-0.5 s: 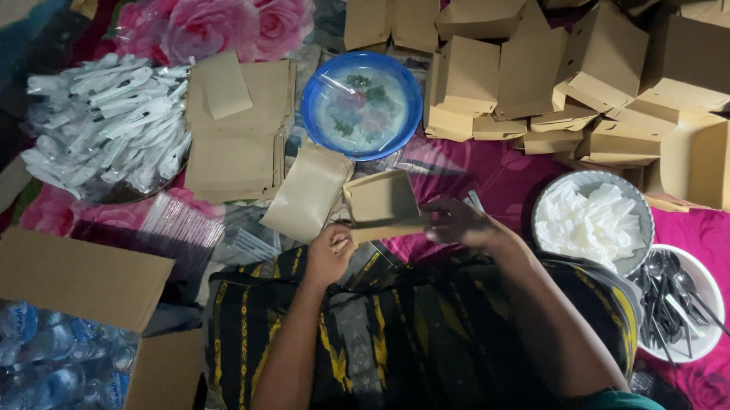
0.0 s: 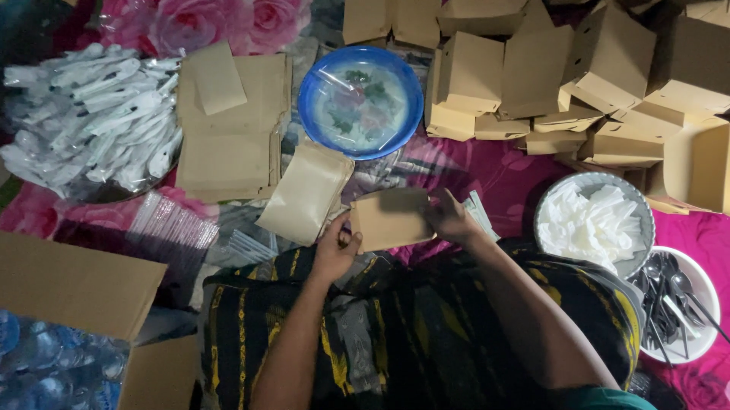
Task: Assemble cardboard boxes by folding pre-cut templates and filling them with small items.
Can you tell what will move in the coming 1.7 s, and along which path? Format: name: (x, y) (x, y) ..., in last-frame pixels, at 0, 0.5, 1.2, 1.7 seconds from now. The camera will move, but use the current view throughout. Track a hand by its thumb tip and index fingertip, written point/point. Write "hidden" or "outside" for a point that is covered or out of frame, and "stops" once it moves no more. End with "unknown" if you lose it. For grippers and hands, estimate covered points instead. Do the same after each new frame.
left hand: (359, 233)/(348, 217) (359, 214)/(350, 198) (356, 212)/(355, 203) (358, 208)/(353, 193)

